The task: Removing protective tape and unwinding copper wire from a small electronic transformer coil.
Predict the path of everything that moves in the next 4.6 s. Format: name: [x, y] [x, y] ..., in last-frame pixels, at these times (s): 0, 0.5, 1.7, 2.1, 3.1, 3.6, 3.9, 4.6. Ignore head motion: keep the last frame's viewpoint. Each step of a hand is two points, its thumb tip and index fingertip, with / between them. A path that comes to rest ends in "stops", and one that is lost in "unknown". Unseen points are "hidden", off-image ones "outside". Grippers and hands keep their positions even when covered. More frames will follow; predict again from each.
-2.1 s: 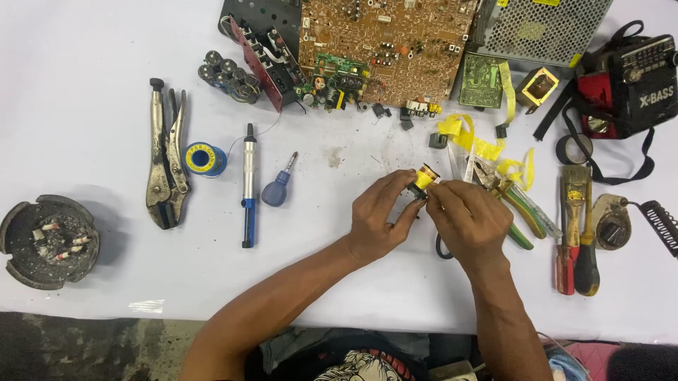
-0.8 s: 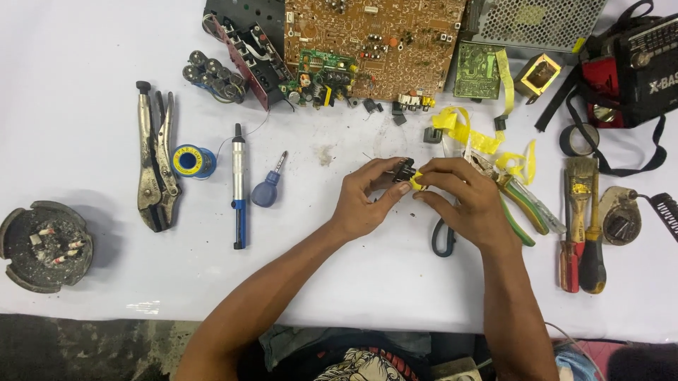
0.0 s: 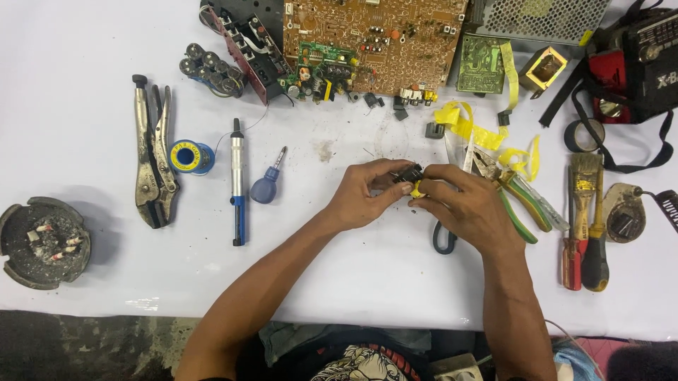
small transformer coil with yellow tape: [413, 180] [415, 175] [413, 170] [414, 174] [411, 166] [410, 166] [408, 161] [412, 168]
left hand: [409, 186]/[413, 164] [409, 183]/[411, 158] [409, 187]/[406, 159] [409, 190]/[410, 160] [405, 186]/[404, 156] [404, 184]/[403, 153] [404, 182]/[399, 152] [407, 186]/[407, 157]
right hand: [417, 197]/[420, 191] [415, 191]/[423, 179] [425, 173]/[428, 175] [425, 180]/[429, 182] [419, 171]/[425, 167] [427, 170]/[425, 167] [419, 169]/[414, 169] [421, 174]/[424, 176]

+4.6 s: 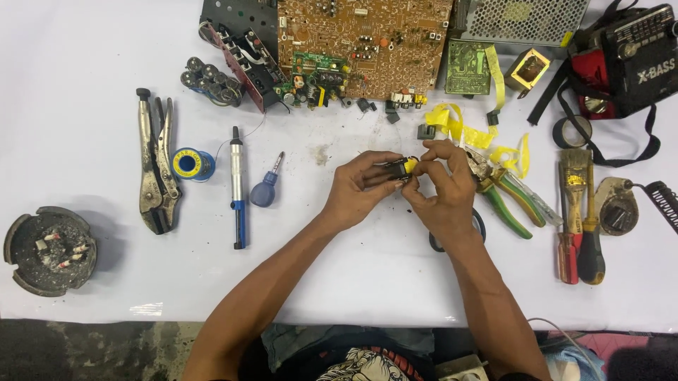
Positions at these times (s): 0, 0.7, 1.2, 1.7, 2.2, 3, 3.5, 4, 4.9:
small transformer coil with yellow tape: [406, 167] [408, 171] [405, 181] [401, 189] [399, 194] [399, 194] [399, 196] [399, 195] [400, 167]
left hand: [402, 185]/[401, 157] [400, 186]/[402, 157] [396, 184]/[403, 163] [394, 183]/[404, 172] [396, 186]/[407, 180] [395, 185]/[406, 185] [395, 187]/[406, 185] [394, 188]/[406, 183] [398, 176]/[400, 150]
right hand: [415, 173]/[418, 174] [425, 174]/[427, 177] [411, 192]/[410, 179] [404, 198]/[404, 189] [397, 206]/[404, 197] [396, 208]/[408, 205] [401, 210]/[401, 193] [397, 208]/[405, 199] [410, 175]/[412, 172]

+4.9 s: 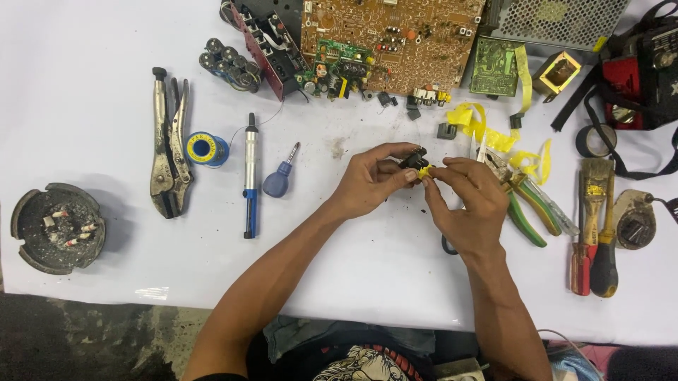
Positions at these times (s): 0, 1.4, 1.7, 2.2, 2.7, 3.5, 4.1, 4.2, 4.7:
small transformer coil with yellow tape: [418, 166] [423, 170] [423, 168] [420, 164] [420, 166] [419, 160] [414, 153] [414, 150] [420, 156]
left hand: [415, 174]/[418, 149] [418, 180]/[422, 155] [419, 181]/[423, 153] [416, 173]/[415, 147] [416, 176]/[421, 150] [409, 167]/[415, 141] [403, 163]/[410, 134] [403, 161]/[406, 133] [409, 169]/[412, 144]
right hand: [428, 175]/[431, 171] [433, 181]/[438, 181] [436, 177]/[440, 180] [423, 176]/[432, 165] [437, 170]/[438, 171] [457, 168]/[449, 173] [487, 204]/[491, 177] [474, 200]/[489, 173] [433, 172]/[447, 134]

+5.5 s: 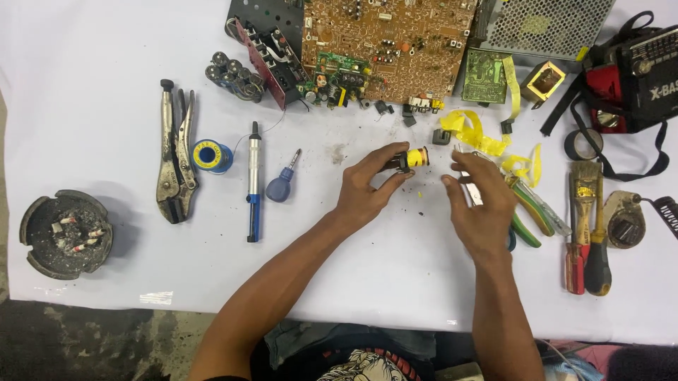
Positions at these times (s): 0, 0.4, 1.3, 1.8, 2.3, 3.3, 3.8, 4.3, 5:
black-handled scissors: [476, 198] [477, 203] [478, 202] [477, 208] [469, 222] [440, 221] [431, 216] [441, 218] [473, 217]
left hand: [405, 175]/[406, 147] [411, 180]/[403, 149] [407, 176]/[397, 151] [409, 175]/[410, 142] [408, 174]/[409, 145] [408, 177]/[395, 154] [403, 176]/[391, 155] [410, 181]/[394, 156] [405, 175]/[408, 145]
right hand: [445, 176]/[453, 153] [483, 226]/[495, 211] [477, 232]/[497, 206] [478, 245]/[494, 236] [475, 260]/[488, 232] [439, 256]/[458, 238] [432, 256]/[451, 237] [447, 252]/[463, 234] [485, 248]/[504, 229]

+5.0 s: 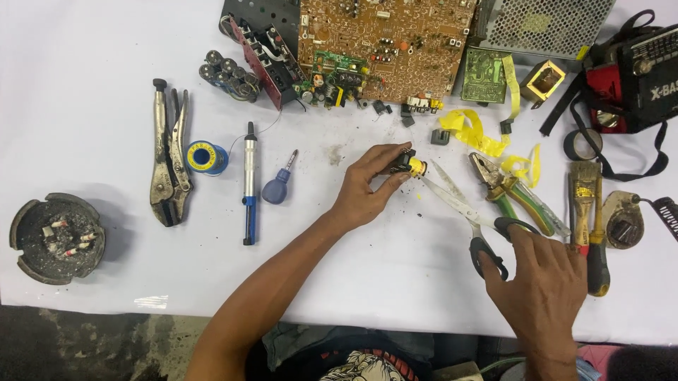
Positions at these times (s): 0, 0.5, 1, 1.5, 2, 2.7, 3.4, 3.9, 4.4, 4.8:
black-handled scissors: [474, 217] [473, 219] [468, 222] [471, 226] [473, 227] [445, 226] [441, 225] [441, 225] [475, 218] [463, 127]
left hand: [405, 175]/[408, 145] [406, 177]/[413, 150] [405, 177]/[412, 150] [408, 179]/[414, 147] [408, 181]/[417, 149] [415, 187]/[398, 154] [409, 187]/[397, 163] [410, 188]/[400, 162] [411, 189]/[399, 169] [417, 194]/[407, 177]
right hand: [486, 248]/[505, 230] [487, 249]/[507, 233] [481, 253]/[499, 238] [478, 255]/[498, 238] [480, 258]/[503, 241] [444, 261]/[466, 245] [433, 255]/[460, 244] [438, 253]/[461, 247] [454, 250]/[452, 238] [415, 165]/[438, 150]

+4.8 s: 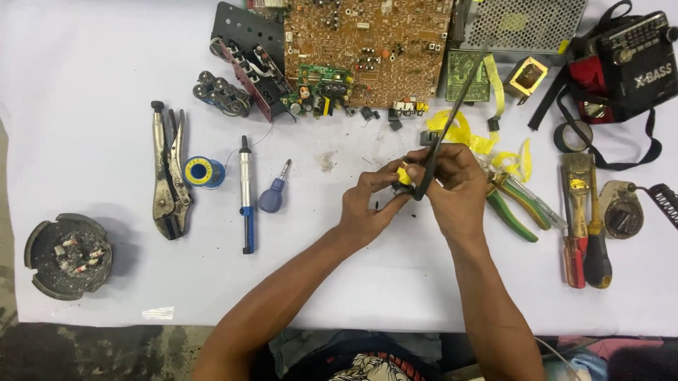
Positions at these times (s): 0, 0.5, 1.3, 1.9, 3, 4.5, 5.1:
small transformer coil with yellow tape: [406, 177] [403, 170] [382, 153] [389, 157] [393, 162] [398, 165] [398, 167]
black-handled scissors: [445, 129] [437, 124] [431, 181] [438, 206] [443, 217] [454, 219] [454, 218]
left hand: [407, 196]/[395, 180] [402, 182]/[402, 153] [381, 162]/[390, 141] [385, 169]/[392, 148] [387, 168]/[402, 152] [395, 173]/[406, 157] [395, 174]/[407, 160]
right hand: [402, 169]/[423, 153] [400, 166]/[418, 144] [433, 212]/[448, 192] [450, 241]/[464, 215] [453, 250]/[467, 225] [463, 252]/[475, 227] [463, 245]/[477, 231]

